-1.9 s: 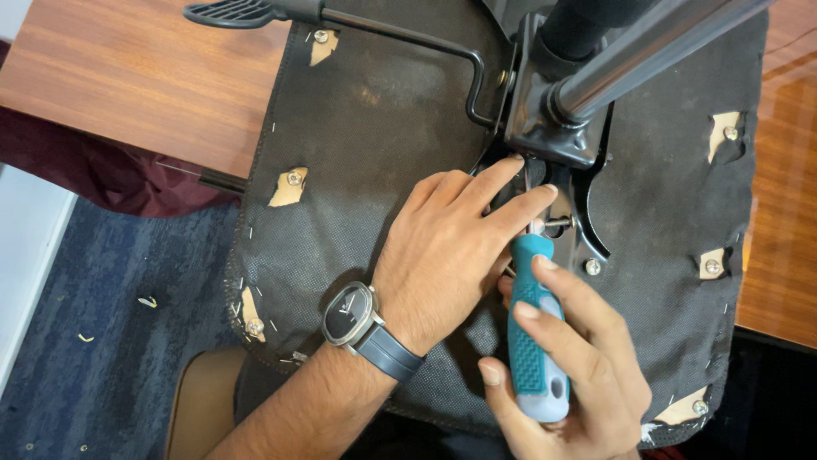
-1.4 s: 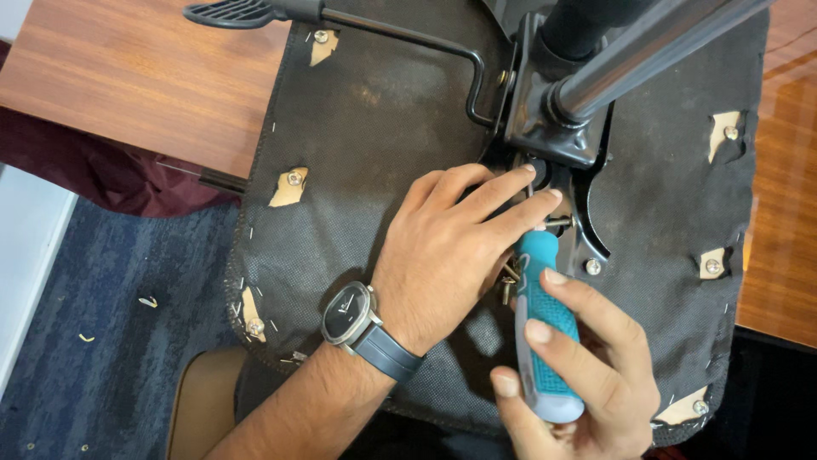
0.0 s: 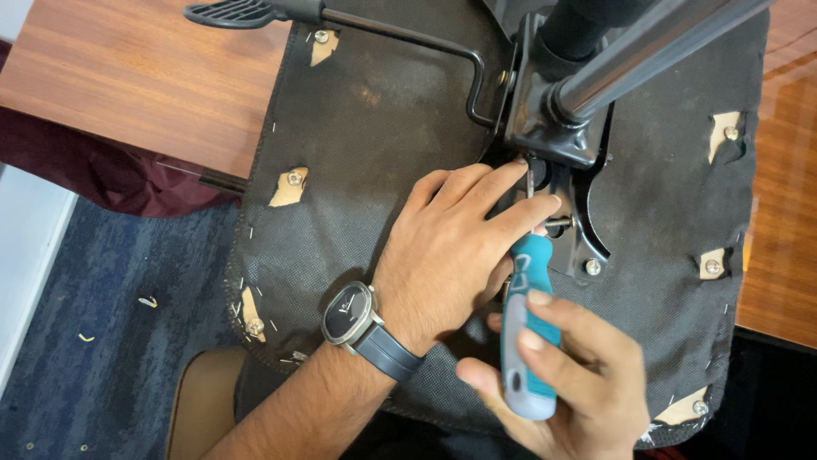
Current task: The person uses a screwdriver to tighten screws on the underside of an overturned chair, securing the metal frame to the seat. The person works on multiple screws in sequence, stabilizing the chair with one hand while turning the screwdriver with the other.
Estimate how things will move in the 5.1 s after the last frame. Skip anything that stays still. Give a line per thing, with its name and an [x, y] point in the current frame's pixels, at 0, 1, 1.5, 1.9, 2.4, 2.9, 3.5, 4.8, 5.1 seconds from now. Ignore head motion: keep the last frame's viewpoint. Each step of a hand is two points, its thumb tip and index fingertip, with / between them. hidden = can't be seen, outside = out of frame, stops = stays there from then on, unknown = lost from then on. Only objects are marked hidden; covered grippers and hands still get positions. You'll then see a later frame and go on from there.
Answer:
teal and grey screwdriver: [530, 300] [533, 298] [545, 300] [569, 304] [553, 304] [559, 301] [554, 300] [547, 301] [562, 304]
left hand: [511, 259]/[554, 195] [535, 262]/[556, 186] [528, 267]/[554, 187] [535, 269]/[561, 190] [538, 281]/[561, 191] [529, 281]/[559, 185] [539, 270]/[559, 186] [543, 270]/[558, 186] [521, 267]/[561, 190]
right hand: [459, 374]/[522, 337] [480, 339]/[549, 311] [485, 342]/[582, 298] [510, 334]/[579, 293] [491, 350]/[578, 288] [515, 341]/[570, 289] [502, 343]/[563, 292] [483, 348]/[563, 298] [498, 342]/[556, 299]

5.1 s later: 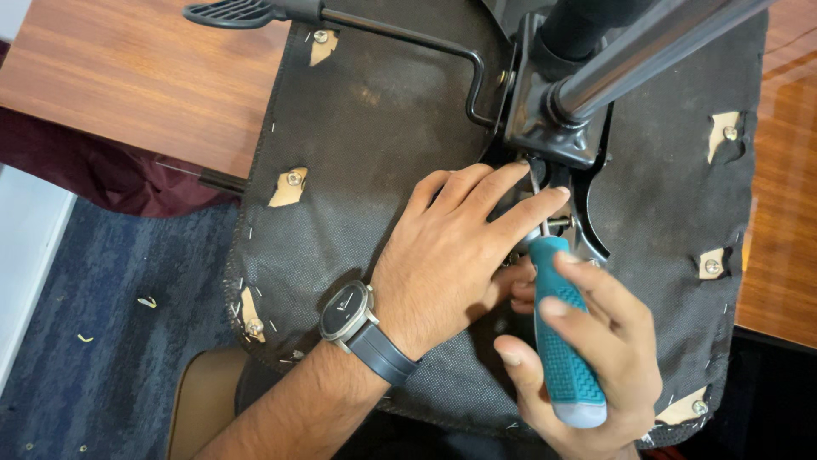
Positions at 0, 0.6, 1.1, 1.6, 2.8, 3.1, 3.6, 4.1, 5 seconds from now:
teal and grey screwdriver: [560, 304] [558, 304] [548, 303] [541, 302] [548, 304] [531, 302] [535, 302] [522, 300] [563, 305]
left hand: [520, 267]/[560, 189] [529, 261]/[541, 167] [514, 237]/[559, 192] [520, 247]/[555, 192] [522, 243]/[553, 189] [518, 250]/[547, 189] [515, 255]/[547, 189] [514, 248]/[546, 187] [528, 244]/[558, 197]
right hand: [497, 342]/[555, 299] [495, 348]/[583, 294] [482, 329]/[586, 292] [476, 341]/[582, 304] [496, 342]/[534, 295] [491, 345]/[527, 292] [480, 343]/[526, 305] [470, 342]/[534, 301] [520, 345]/[611, 321]

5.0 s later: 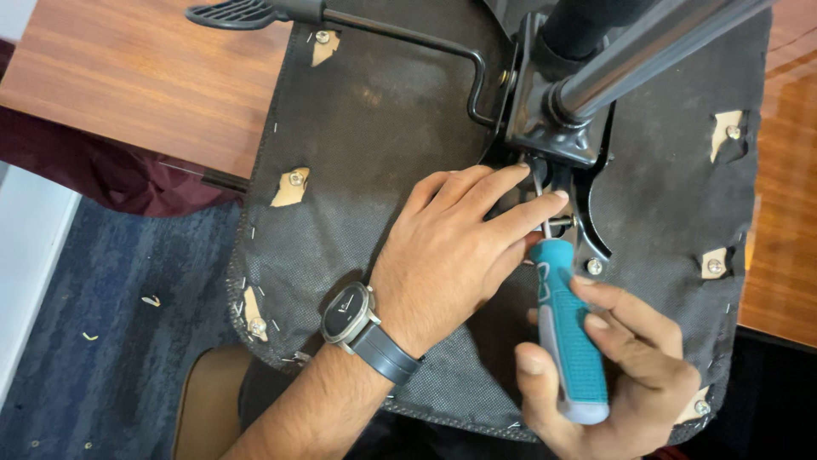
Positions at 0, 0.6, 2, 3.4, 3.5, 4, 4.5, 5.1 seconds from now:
teal and grey screwdriver: [564, 305] [549, 304] [534, 302] [536, 303] [526, 301] [519, 298] [521, 300] [529, 300]
left hand: [529, 244]/[560, 196] [513, 244]/[556, 196] [512, 233]/[551, 191] [512, 253]/[553, 195] [509, 257]/[551, 198] [515, 240]/[547, 192] stops
right hand: [521, 346]/[613, 321] [480, 364]/[573, 307] [458, 385]/[546, 345] [477, 372]/[572, 335] [464, 378]/[519, 353] [472, 376]/[527, 354] [469, 367]/[500, 346] [468, 365]/[542, 326]

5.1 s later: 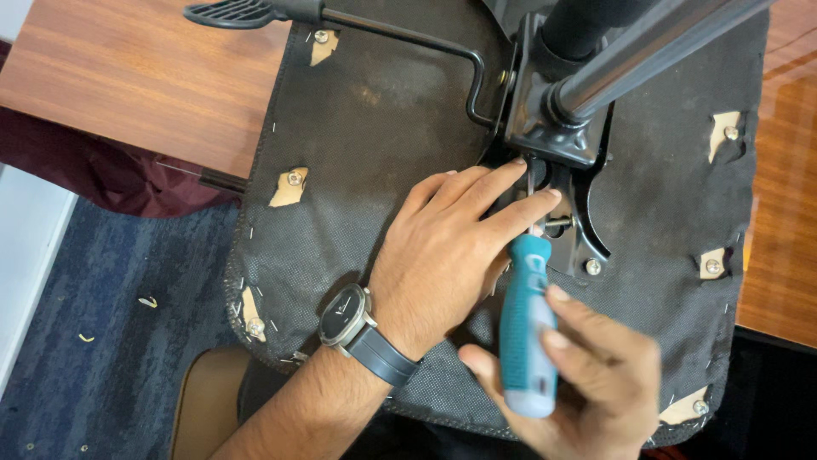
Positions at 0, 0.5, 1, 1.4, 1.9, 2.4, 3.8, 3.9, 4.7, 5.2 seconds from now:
left hand: [516, 246]/[552, 191] [509, 243]/[548, 195] [507, 247]/[549, 187] [513, 242]/[547, 188] [500, 250]/[547, 191] [514, 253]/[547, 194] [513, 256]/[551, 193] [511, 259]/[549, 194] [513, 258]/[548, 193] [520, 253]/[547, 192]
right hand: [468, 365]/[542, 327] [453, 351]/[530, 321] [471, 365]/[556, 318] [468, 348]/[527, 318] [466, 351]/[527, 317] [454, 353]/[504, 314] [461, 377]/[559, 331] [457, 365]/[526, 322] [464, 367]/[512, 323] [451, 370]/[526, 317]

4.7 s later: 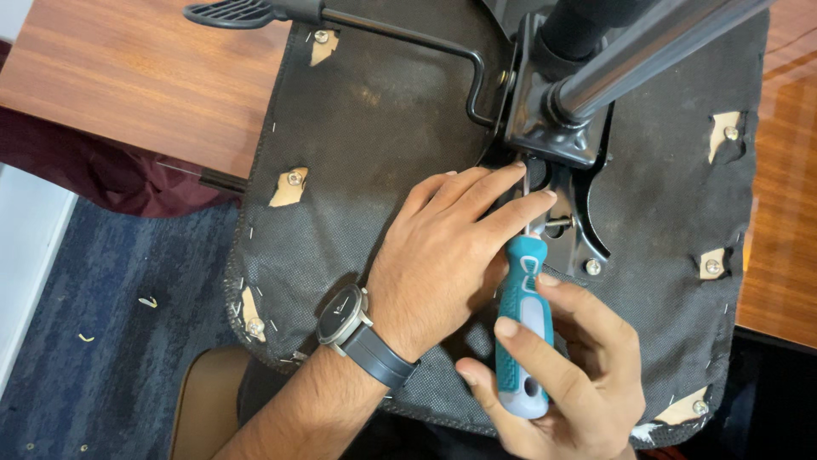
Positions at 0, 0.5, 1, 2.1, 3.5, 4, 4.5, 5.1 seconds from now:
teal and grey screwdriver: [525, 303] [516, 300] [513, 299] [507, 298] [562, 308] [574, 307] [547, 311] [560, 317]
left hand: [512, 258]/[546, 193] [519, 253]/[545, 192] [513, 253]/[543, 191] [523, 246]/[539, 188] [525, 241]/[554, 193] [519, 223]/[523, 156] [529, 220]/[550, 169] [535, 221]/[541, 176]
right hand: [462, 366]/[510, 322] [449, 369]/[524, 316] [458, 356]/[511, 314] [466, 363]/[484, 333] [504, 352]/[581, 339] [512, 362]/[596, 312] [482, 354]/[533, 315] [490, 376]/[550, 325]

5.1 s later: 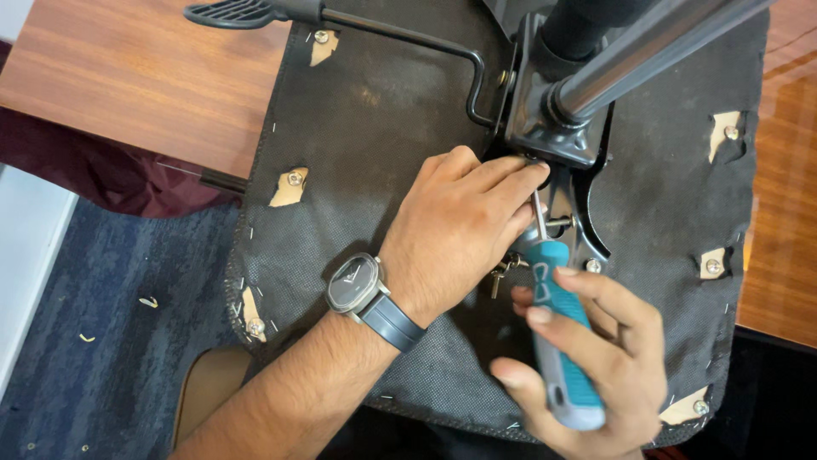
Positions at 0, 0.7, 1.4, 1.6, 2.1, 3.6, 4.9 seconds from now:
teal and grey screwdriver: [558, 309] [585, 336] [578, 349] [580, 353] [568, 344] [589, 335] [536, 331]
left hand: [533, 215]/[539, 171] [522, 188]/[540, 161] [524, 173]/[529, 160] [526, 173]/[529, 158] [519, 172]/[523, 161] [535, 213]/[549, 169] [549, 232]/[553, 185]
right hand: [490, 368]/[548, 317] [557, 384]/[598, 354] [575, 400]/[597, 384] [584, 415]/[602, 393] [561, 385]/[595, 371] [586, 364]/[631, 349] [484, 354]/[526, 341]

